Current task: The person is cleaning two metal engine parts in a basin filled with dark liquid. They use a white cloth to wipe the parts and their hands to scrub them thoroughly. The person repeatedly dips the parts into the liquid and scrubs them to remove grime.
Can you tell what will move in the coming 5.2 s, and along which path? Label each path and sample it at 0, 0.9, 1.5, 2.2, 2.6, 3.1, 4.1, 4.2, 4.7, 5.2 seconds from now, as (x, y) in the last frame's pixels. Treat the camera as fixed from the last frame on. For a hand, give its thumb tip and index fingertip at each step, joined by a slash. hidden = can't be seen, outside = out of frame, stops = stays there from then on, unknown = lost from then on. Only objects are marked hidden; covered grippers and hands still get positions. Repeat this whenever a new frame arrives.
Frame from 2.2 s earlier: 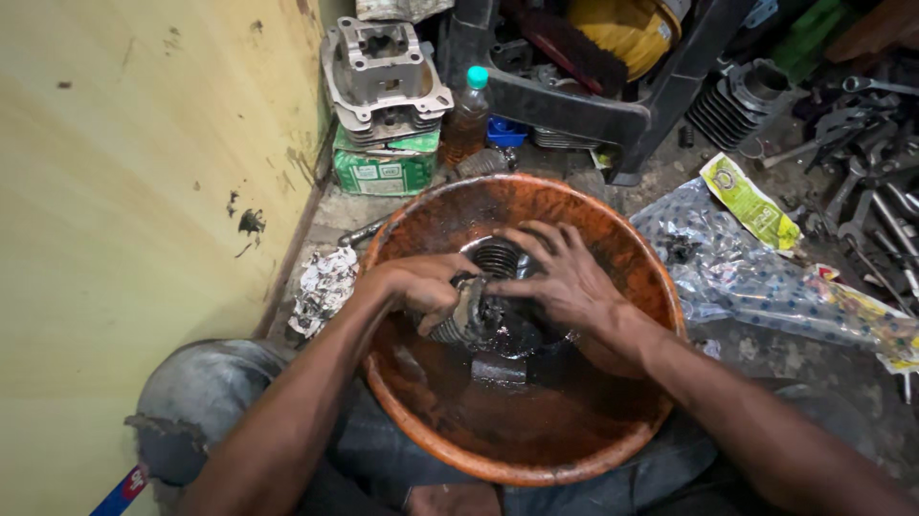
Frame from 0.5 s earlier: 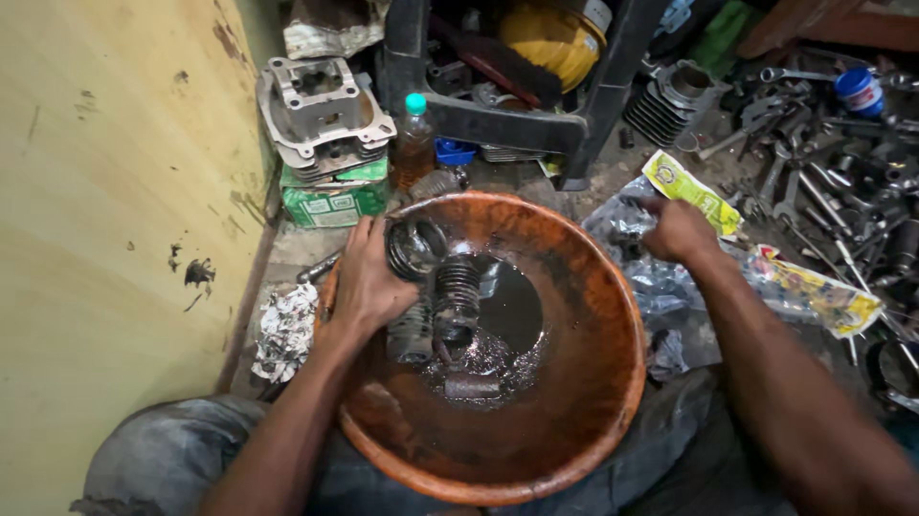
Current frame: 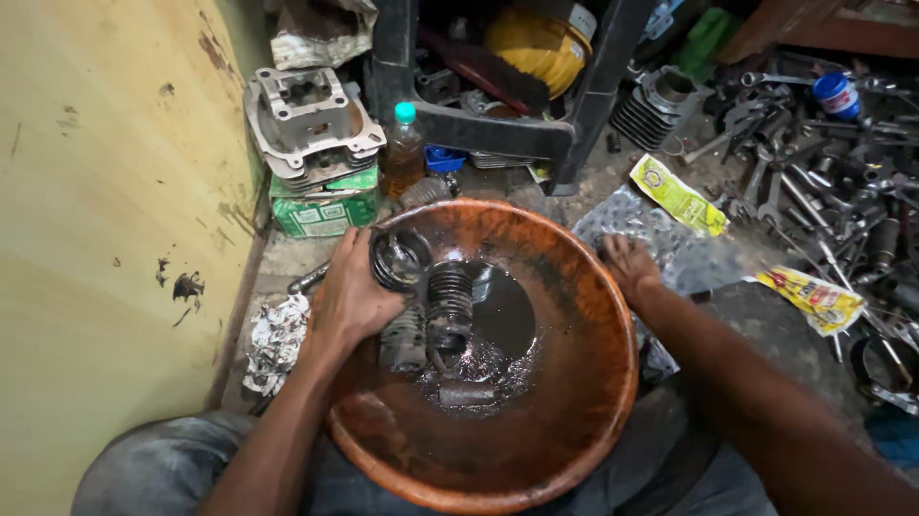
black ribbed metal cylinder with a narrow tip: (401, 259) (421, 278) (453, 286) (449, 332) (462, 296) (462, 301) (425, 270) (425, 275) (401, 272) (383, 265)
left hand: (418, 285)/(383, 226) (436, 310)/(419, 242) (460, 321)/(441, 255) (457, 300)/(459, 285) (452, 300)/(445, 269) (446, 329)/(448, 281) (435, 291)/(423, 264) (425, 268)/(427, 262) (381, 238)/(378, 226) (379, 235)/(357, 219)
right hand: (609, 274)/(597, 252) (500, 312)/(469, 260) (464, 308)/(462, 226) (477, 313)/(465, 250) (479, 285)/(475, 239) (483, 294)/(472, 243) (520, 302)/(454, 276) (498, 281)/(439, 276) (457, 247)/(461, 233) (410, 353)/(383, 316)

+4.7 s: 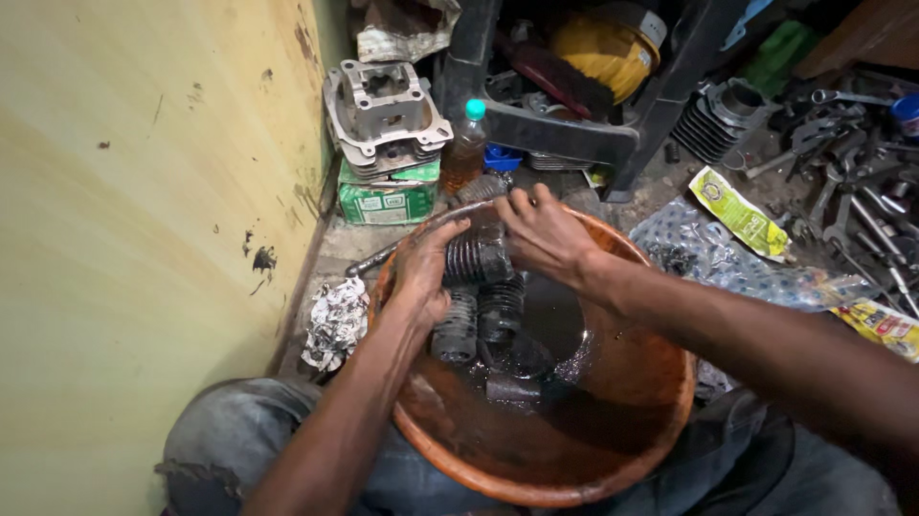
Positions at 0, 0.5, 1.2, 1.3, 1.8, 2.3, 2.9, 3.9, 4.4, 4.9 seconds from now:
black ribbed metal cylinder with a narrow tip: (477, 259) (464, 251) (442, 240) (443, 244) (448, 257) (443, 253) (454, 260) (488, 290) (494, 289) (471, 277)
dark soaked scrubbing rag: hidden hidden hidden hidden hidden (709, 261) (603, 266) (501, 268) (541, 283) (550, 332)
left hand: (464, 225)/(459, 214) (465, 222)/(443, 206) (410, 213)/(417, 210) (411, 213)/(423, 212) (416, 220)/(426, 220) (410, 218)/(428, 216) (422, 225)/(448, 223) (472, 239)/(494, 252) (489, 245)/(492, 256) (475, 238)/(477, 246)
right hand: (527, 242)/(532, 229) (477, 338)/(453, 300) (592, 330)/(548, 265) (628, 301)/(590, 249) (709, 277)/(698, 254) (711, 296)/(709, 288) (598, 289)/(578, 255) (513, 274)/(514, 276) (564, 329)/(566, 312) (563, 334)/(562, 324)

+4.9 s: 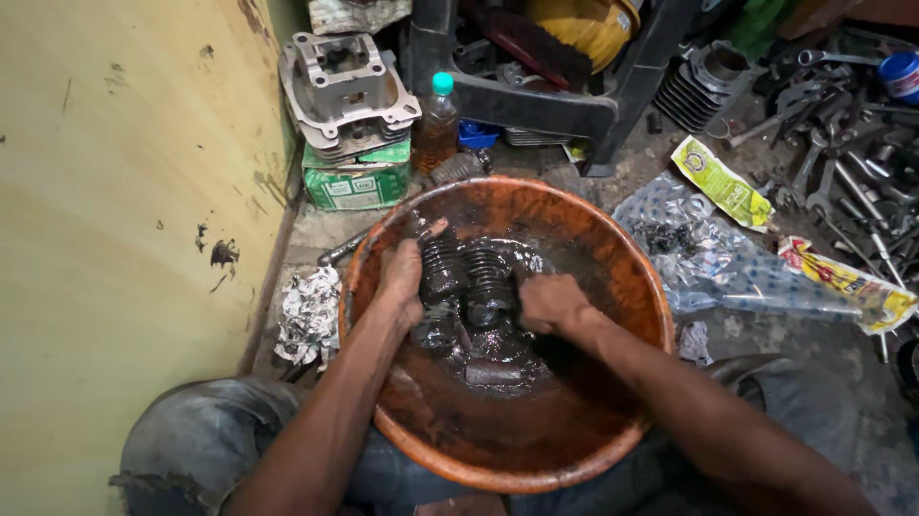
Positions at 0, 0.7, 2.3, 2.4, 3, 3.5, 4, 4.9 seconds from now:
black ribbed metal cylinder with a narrow tip: (441, 265) (431, 264) (450, 286) (443, 273) (465, 276) (451, 268) (460, 269) (438, 281)
dark soaked scrubbing rag: (528, 315) (498, 304) (460, 257) (449, 292) (464, 268) (475, 252) (503, 282) (488, 265)
left hand: (443, 225)/(446, 233) (435, 227)/(427, 212) (439, 247)/(460, 254) (438, 248)/(458, 253) (445, 246)/(463, 253) (430, 251)/(444, 247) (452, 228)/(460, 244) (433, 238)/(437, 249)
right hand: (541, 317)/(540, 306) (488, 278)/(503, 272) (461, 273)/(455, 271) (456, 305)/(453, 291) (487, 232)/(465, 256) (476, 249)/(470, 254) (476, 298)/(494, 272) (491, 249)/(482, 259)

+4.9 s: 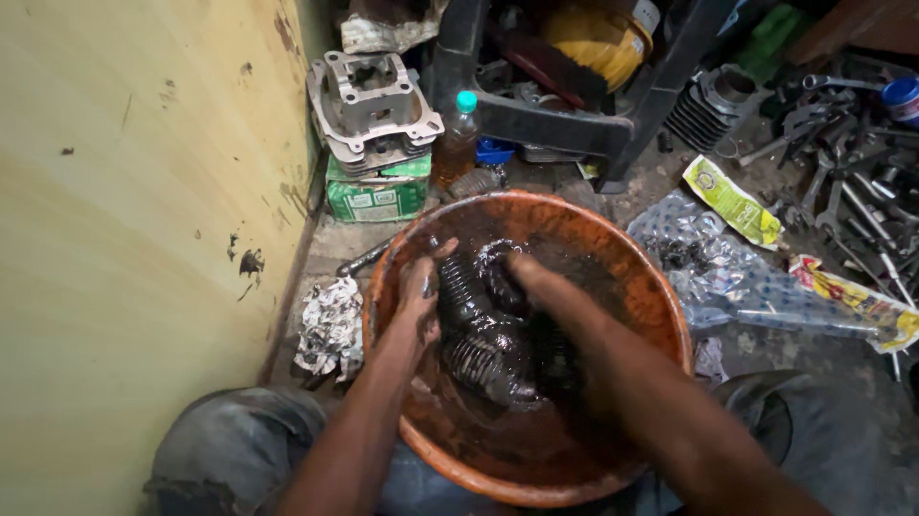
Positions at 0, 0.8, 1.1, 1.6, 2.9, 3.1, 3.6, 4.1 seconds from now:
black ribbed metal cylinder with a narrow tip: (459, 287) (469, 277) (475, 286) (479, 288) (461, 277) (459, 277) (452, 289) (469, 274)
dark soaked scrubbing rag: (503, 272) (489, 264) (489, 271) (485, 271) (531, 261) (510, 290) (464, 288) (477, 271)
left hand: (455, 244)/(458, 255) (458, 256)/(465, 254) (455, 261)/(468, 259) (464, 262)/(477, 266) (453, 246)/(472, 252) (449, 241)/(465, 250) (452, 251)/(470, 258) (462, 254)/(482, 260)
right hand: (506, 256)/(497, 266) (484, 273)/(486, 281) (471, 275)/(487, 289) (479, 277)/(473, 258) (516, 264)/(540, 257) (508, 268)/(522, 261) (466, 327)/(480, 322) (477, 269)/(486, 282)

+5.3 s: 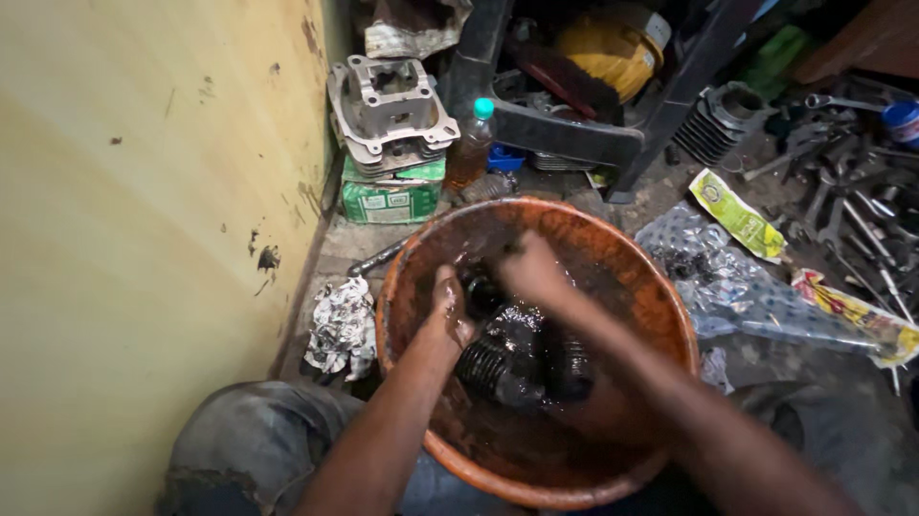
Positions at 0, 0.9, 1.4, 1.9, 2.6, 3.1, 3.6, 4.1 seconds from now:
black ribbed metal cylinder with a narrow tip: (482, 291) (481, 300) (481, 305) (476, 291) (470, 284) (490, 272) (473, 271) (490, 276)
dark soaked scrubbing rag: (501, 252) (507, 257) (496, 301) (555, 281) (479, 271) (521, 301) (508, 289) (519, 292)
left hand: (460, 257)/(487, 256) (484, 264)/(501, 265) (481, 256)/(494, 265) (470, 251)/(483, 258) (468, 251)/(480, 251) (479, 261)/(489, 254) (475, 256)/(480, 251) (483, 264)/(489, 255)
right hand: (496, 264)/(490, 265) (500, 252)/(514, 271) (515, 320)/(518, 320) (544, 275)/(542, 269) (479, 298)/(487, 294) (513, 268)/(512, 281) (504, 258)/(512, 272) (512, 269)/(499, 282)

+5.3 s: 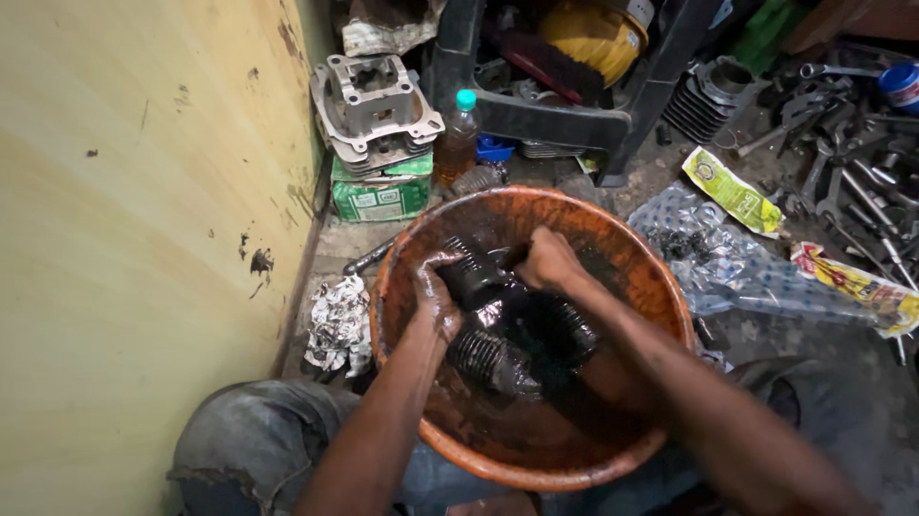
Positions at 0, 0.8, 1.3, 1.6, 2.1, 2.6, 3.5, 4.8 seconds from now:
black ribbed metal cylinder with a narrow tip: (472, 275) (485, 279) (481, 285) (485, 286) (478, 279) (472, 275) (491, 293) (491, 300)
dark soaked scrubbing rag: (515, 262) (537, 275) (723, 322) (716, 331) (599, 234) (532, 261) (525, 277) (529, 272)
left hand: (458, 252)/(470, 250) (479, 259)/(466, 258) (489, 262)/(490, 268) (485, 263)/(492, 269) (471, 256)/(482, 260) (471, 245)/(485, 250) (490, 253)/(500, 260) (476, 256)/(494, 262)
right hand: (521, 265)/(528, 255) (538, 285)/(533, 268) (705, 319)/(723, 320) (719, 341)/(721, 337) (597, 238)/(608, 233) (533, 268)/(530, 255) (530, 282)/(513, 255) (525, 268)/(514, 253)

